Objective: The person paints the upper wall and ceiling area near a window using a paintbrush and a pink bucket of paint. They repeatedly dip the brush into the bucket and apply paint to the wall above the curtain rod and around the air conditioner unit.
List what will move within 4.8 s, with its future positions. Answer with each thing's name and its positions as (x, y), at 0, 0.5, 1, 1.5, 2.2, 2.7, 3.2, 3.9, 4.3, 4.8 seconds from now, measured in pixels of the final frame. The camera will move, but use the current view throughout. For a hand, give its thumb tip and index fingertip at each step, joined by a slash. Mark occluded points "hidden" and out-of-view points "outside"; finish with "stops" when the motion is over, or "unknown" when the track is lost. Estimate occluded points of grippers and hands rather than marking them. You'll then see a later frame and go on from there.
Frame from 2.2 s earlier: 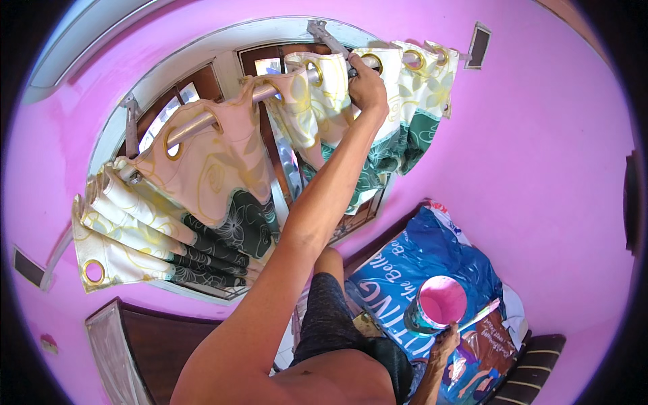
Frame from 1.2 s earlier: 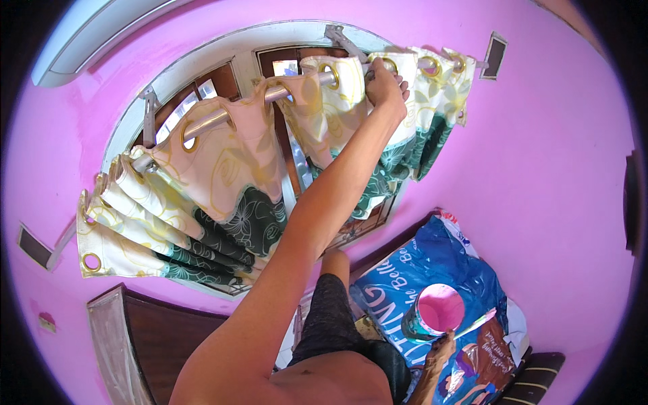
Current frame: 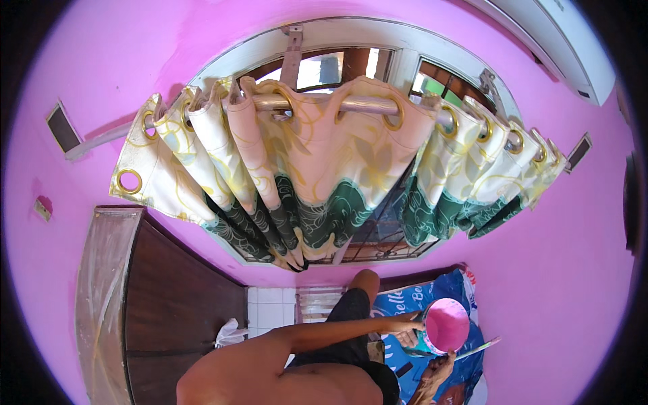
pink paint bucket: (440, 328) (435, 309) (435, 294) (428, 289) (424, 281) (422, 273) (422, 262) (425, 259) (403, 249) (367, 251)
paintbrush with light blue handle: (478, 349) (474, 330) (481, 325) (436, 295) (431, 281) (439, 280) (439, 275) (445, 274) (548, 181) (556, 104)
left hand: (428, 325)/(417, 315) (420, 311)/(418, 305) (412, 301)/(413, 293) (403, 297)/(406, 271) (404, 294)/(398, 265) (404, 285)/(395, 263) (402, 277)/(397, 257) (405, 273)/(403, 261) (381, 267)/(380, 257) (348, 270)/(344, 255)
right hand: (453, 349)/(448, 360) (449, 335)/(443, 341) (472, 351)/(470, 352) (450, 305)/(452, 301) (442, 291)/(445, 287) (450, 298)/(452, 291) (451, 295)/(452, 289) (451, 302)/(453, 297) (543, 222)/(542, 215) (555, 121)/(553, 122)

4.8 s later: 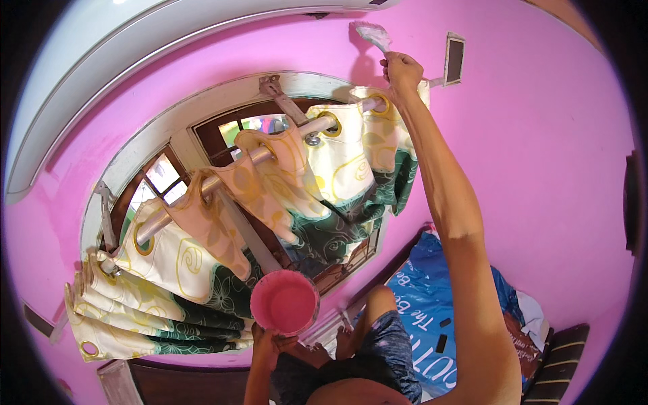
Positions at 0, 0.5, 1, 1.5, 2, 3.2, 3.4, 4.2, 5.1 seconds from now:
pink paint bucket: (285, 303) (290, 305) (296, 308) (298, 308) (298, 310) (301, 308) (303, 307) (303, 307) (308, 306)
paintbrush with light blue handle: (376, 36) (351, 34) (328, 36) (353, 28) (375, 56) (371, 68) (364, 66) (385, 72) (365, 72)
left hand: (275, 329)/(269, 316) (281, 329)/(278, 319) (286, 333)/(291, 330) (287, 332)/(294, 330) (288, 332)/(296, 331) (291, 331)/(298, 329) (293, 330)/(299, 327) (294, 329)/(301, 327) (298, 326)/(304, 323)
right hand: (386, 53)/(385, 56) (369, 50)/(367, 51) (353, 55)/(348, 56) (367, 42)/(365, 42) (396, 60)/(400, 62) (383, 72)/(388, 70) (378, 69)/(383, 67) (395, 70)/(404, 70) (380, 74)/(385, 71)

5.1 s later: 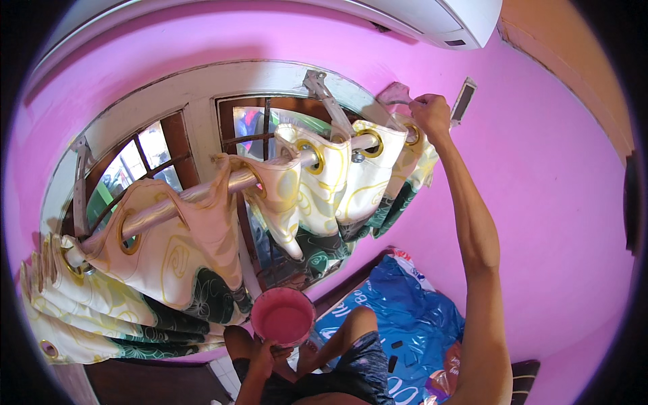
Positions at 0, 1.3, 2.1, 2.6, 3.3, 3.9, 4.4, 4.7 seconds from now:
paintbrush with light blue handle: (398, 97) (412, 109) (405, 101) (407, 104) (404, 101) (375, 68) (402, 83) (378, 72)
right hand: (413, 104)/(415, 103) (419, 106)/(431, 104) (420, 104)/(423, 105) (423, 108)/(428, 109) (420, 106)/(423, 107) (393, 78)/(399, 74) (415, 97)/(421, 90) (392, 87)/(396, 81)

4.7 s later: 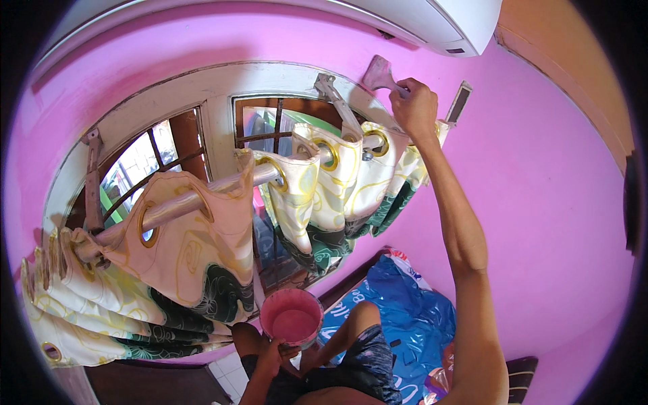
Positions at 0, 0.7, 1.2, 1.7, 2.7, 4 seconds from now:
pink paint bucket: (292, 318) (287, 318) (288, 315) (290, 313) (292, 315) (314, 315)
paintbrush with light blue handle: (383, 77) (428, 92) (413, 96) (413, 96) (394, 84) (367, 311)
left hand: (281, 339)/(284, 337) (277, 339)/(283, 337) (278, 336)/(283, 336) (279, 333)/(285, 333) (282, 334)/(288, 334) (303, 334)/(297, 323)
right hand: (396, 91)/(400, 85) (439, 106)/(445, 103) (424, 104)/(428, 100) (423, 101)/(427, 98) (407, 93)/(412, 87) (399, 315)/(394, 305)

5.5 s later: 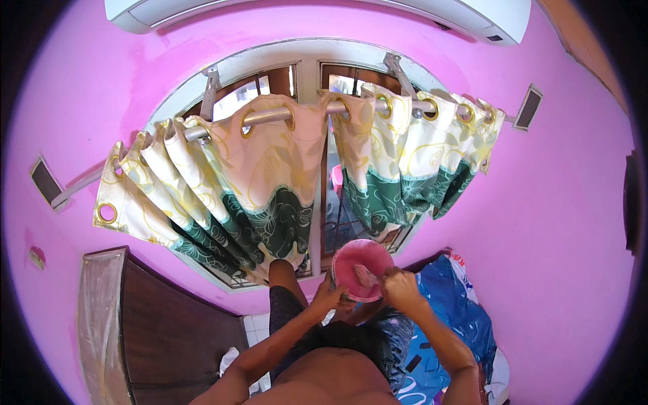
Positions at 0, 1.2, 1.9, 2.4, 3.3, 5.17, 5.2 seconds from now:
pink paint bucket: (362, 270) (350, 266) (326, 264) (315, 259) (304, 264) stops
paintbrush with light blue handle: (369, 277) (381, 267) (343, 268) (374, 226) (435, 63) (444, 71) (445, 71)
left hand: (346, 288)/(336, 269) (332, 286)/(322, 263) (309, 282)/(300, 263) (296, 274)/(293, 263) (288, 281)/(285, 270) stops
right hand: (384, 287)/(384, 282) (401, 292)/(406, 283) (364, 289)/(364, 281) (395, 262)/(400, 250) (443, 77)/(451, 77) (453, 84)/(461, 84) (453, 84)/(460, 84)

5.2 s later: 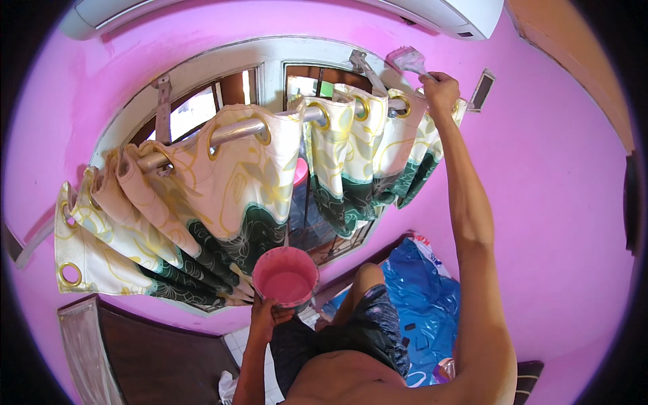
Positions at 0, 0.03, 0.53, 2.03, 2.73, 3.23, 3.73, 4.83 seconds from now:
paintbrush with light blue handle: (411, 63) (412, 63) (393, 49) (396, 44) (277, 30) (398, 39) (412, 45) (378, 32)
right hand: (421, 75)/(428, 75) (421, 76)/(428, 75) (404, 63)/(412, 60) (406, 57)/(412, 52) (306, 44)/(310, 29) (414, 55)/(419, 51) (419, 56)/(421, 48) (398, 49)/(404, 43)

